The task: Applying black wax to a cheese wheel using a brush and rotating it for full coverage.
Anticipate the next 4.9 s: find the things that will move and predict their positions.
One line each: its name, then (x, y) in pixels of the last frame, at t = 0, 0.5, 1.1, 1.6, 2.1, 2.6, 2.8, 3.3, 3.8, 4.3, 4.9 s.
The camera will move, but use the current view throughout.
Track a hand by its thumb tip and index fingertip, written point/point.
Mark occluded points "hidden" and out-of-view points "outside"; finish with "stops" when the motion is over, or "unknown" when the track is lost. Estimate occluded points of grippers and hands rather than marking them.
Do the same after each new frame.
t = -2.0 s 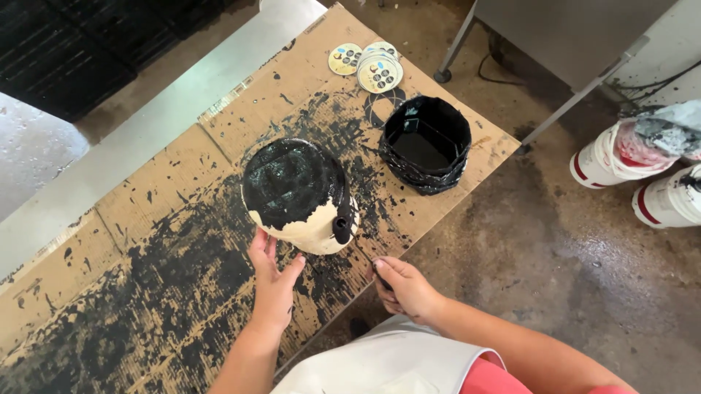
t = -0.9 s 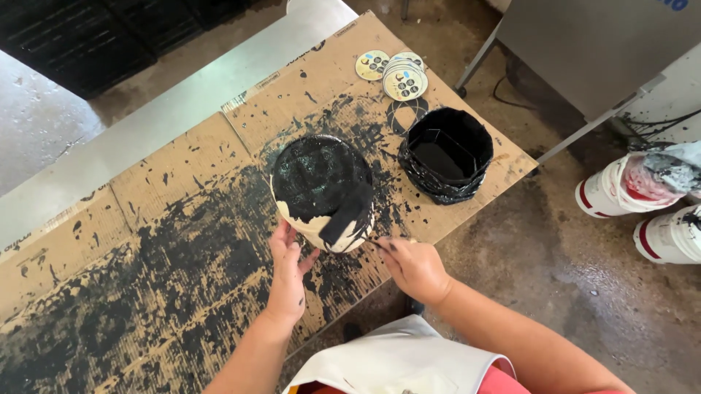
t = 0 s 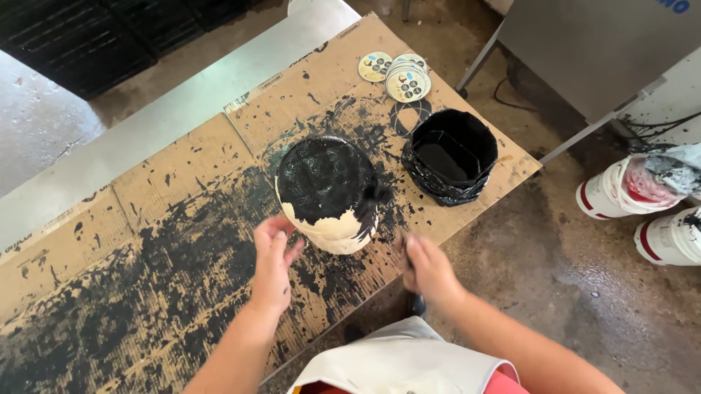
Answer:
cheese wheel coated in black wax: (326, 189) (325, 191) (325, 188) (315, 192) (314, 193) (320, 199) (314, 201) (312, 199) (319, 195) stops
small black paint roller: (388, 222) (404, 202) (383, 157) (391, 189) (392, 189) (392, 197) (396, 234) (393, 221) (393, 208) (384, 188) (359, 201)
left hand: (283, 233)/(284, 216) (301, 233)/(288, 214) (355, 267)/(324, 241) (257, 226)/(277, 223) (248, 200)/(273, 198) (255, 219)/(285, 204) (250, 235)/(281, 222) (251, 228)/(283, 211) (264, 219)/(289, 211) (260, 218)/(290, 209) (252, 221)/(288, 211)
right hand: (412, 238)/(401, 246) (424, 211)/(412, 218) (399, 171)/(393, 188) (408, 194)/(398, 206) (412, 197)/(404, 209) (410, 204)/(401, 218) (417, 242)/(405, 248) (411, 232)/(399, 238) (414, 222)/(404, 234) (402, 207)/(396, 211) (385, 217)/(390, 213)

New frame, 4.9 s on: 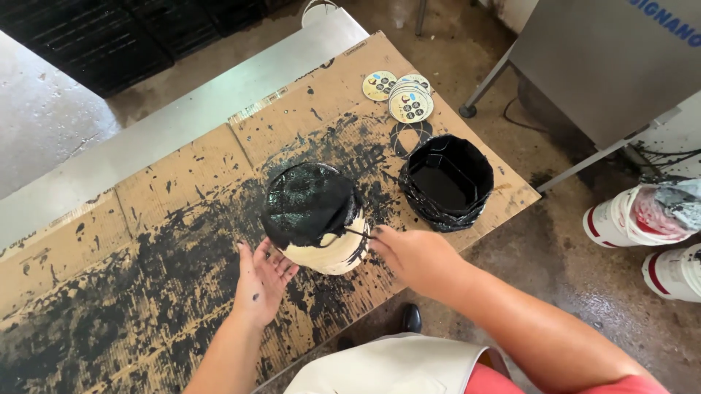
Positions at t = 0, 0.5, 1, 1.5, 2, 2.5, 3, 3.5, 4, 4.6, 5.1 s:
small black paint roller: (348, 228) (339, 242) (360, 224) (380, 243) (374, 251) (384, 241) (374, 241) (376, 225) (377, 246) (369, 235) (372, 225)
right hand: (373, 246)/(379, 241) (369, 252)/(375, 244) (382, 234)/(381, 241) (395, 264)/(392, 289) (387, 276)/(387, 310) (401, 254)/(394, 289) (389, 253)/(382, 286) (390, 234)/(382, 263) (395, 262)/(387, 294) (380, 257)/(369, 288) (384, 239)/(374, 269)

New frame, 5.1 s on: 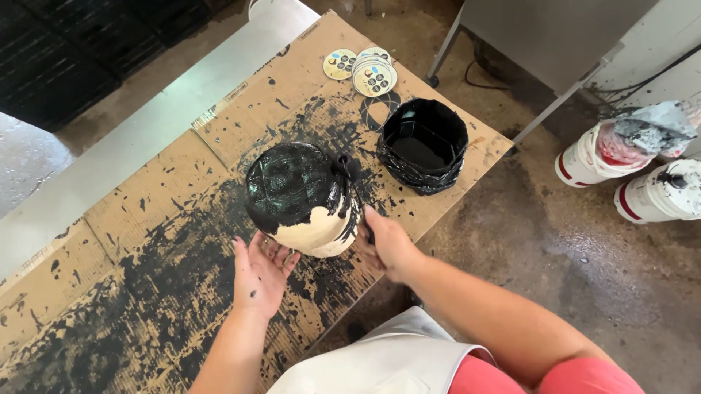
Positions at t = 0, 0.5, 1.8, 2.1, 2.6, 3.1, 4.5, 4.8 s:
small black paint roller: (356, 195) (362, 201) (418, 175) (440, 128) (425, 145) (427, 143) (428, 133) (418, 166)
left hand: (233, 239)/(269, 227) (230, 239)/(267, 223) (231, 235)/(266, 226) (241, 254)/(273, 238) (239, 270)/(267, 247) (252, 284)/(276, 262) (265, 277)/(287, 255) (264, 280)/(284, 261)
right hand: (371, 206)/(366, 237) (373, 208)/(376, 237) (437, 180)/(432, 190) (466, 135)/(469, 145) (437, 146)/(448, 150) (439, 144)/(448, 149) (440, 139)/(436, 153) (443, 180)/(434, 185)

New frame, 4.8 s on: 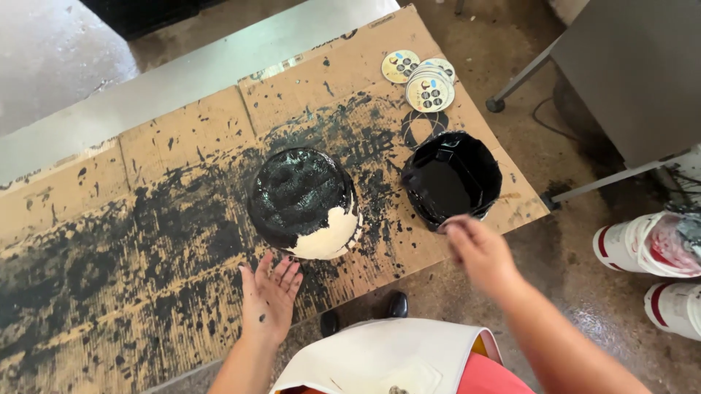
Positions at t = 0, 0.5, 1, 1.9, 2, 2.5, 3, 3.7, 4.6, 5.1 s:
small black paint roller: (433, 208) (373, 205) (365, 211) (334, 251) (335, 231) (320, 257) (310, 261) (315, 254) (339, 236) (314, 247)
left hand: (241, 267)/(270, 251) (205, 259)/(244, 245) (196, 252)/(239, 242) (185, 253)/(232, 248) (184, 253)/(231, 247) (178, 256)/(224, 248) (181, 258)/(226, 248) (180, 260)/(225, 251) (204, 271)/(245, 255) (215, 290)/(253, 268)
right hand: (453, 232)/(442, 233) (392, 230)/(382, 236) (378, 238)/(365, 245) (332, 293)/(335, 283) (335, 263)/(346, 251) (325, 293)/(333, 275) (317, 295)/(327, 286) (336, 280)/(324, 296) (372, 243)/(368, 267) (338, 258)/(329, 276)

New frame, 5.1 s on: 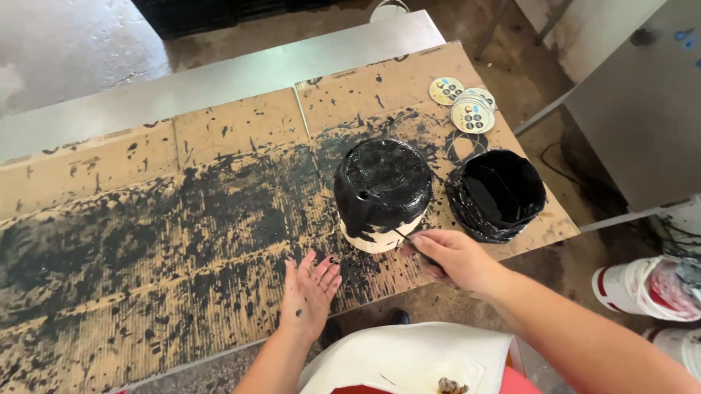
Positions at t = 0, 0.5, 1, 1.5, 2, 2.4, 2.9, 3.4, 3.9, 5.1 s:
small black paint roller: (392, 229) (386, 232) (402, 243) (418, 254) (420, 257) (386, 254) (369, 259) (418, 272) (422, 261) (427, 224)
left hand: (285, 262)/(312, 250) (293, 262)/(319, 251) (279, 270)/(308, 257) (271, 268)/(301, 257) (268, 263)/(299, 254) (267, 255)/(297, 250) (276, 255)/(303, 253) (268, 255)/(298, 251) (279, 252)/(307, 253) (292, 250)/(316, 254)
right hand: (416, 240)/(403, 257) (409, 248)/(398, 260) (428, 260)/(416, 270) (441, 280)/(429, 292) (442, 282)/(434, 287) (405, 279)/(395, 281) (386, 277)/(377, 283) (438, 298)/(429, 302) (437, 281)/(432, 284) (434, 245)/(420, 252)

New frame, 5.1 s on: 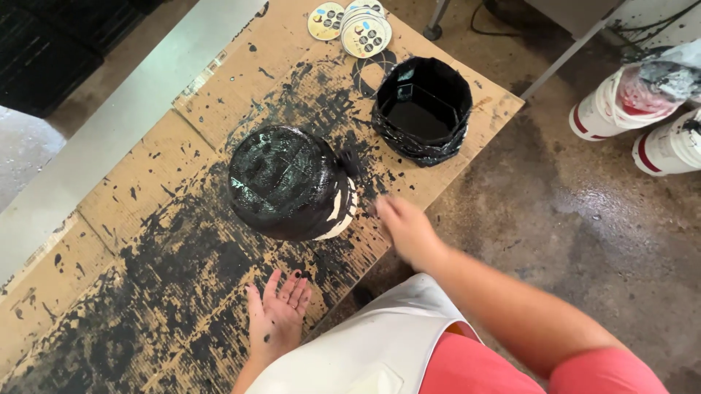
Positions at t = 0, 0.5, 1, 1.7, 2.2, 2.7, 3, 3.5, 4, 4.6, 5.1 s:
small black paint roller: (364, 186) (371, 190) (369, 191) (367, 165) (360, 221) (358, 189) (350, 243) (358, 244) (363, 226) (356, 247) (321, 256)
left hand: (247, 287)/(280, 269) (238, 288)/(272, 270) (236, 290)/(270, 272) (241, 287)/(276, 267) (245, 283)/(278, 264) (243, 286)/(276, 267) (233, 288)/(267, 271) (235, 288)/(268, 272) (240, 288)/(271, 274) (243, 290)/(274, 276) (234, 295)/(266, 277)
right hand: (380, 205)/(372, 216) (393, 215)/(383, 209) (395, 219)/(396, 213) (383, 182)/(379, 180) (386, 251)/(385, 237) (375, 217)/(368, 206) (368, 267)/(364, 255) (376, 264)/(370, 256) (376, 245)/(366, 260) (371, 264)/(366, 281) (345, 263)/(339, 265)

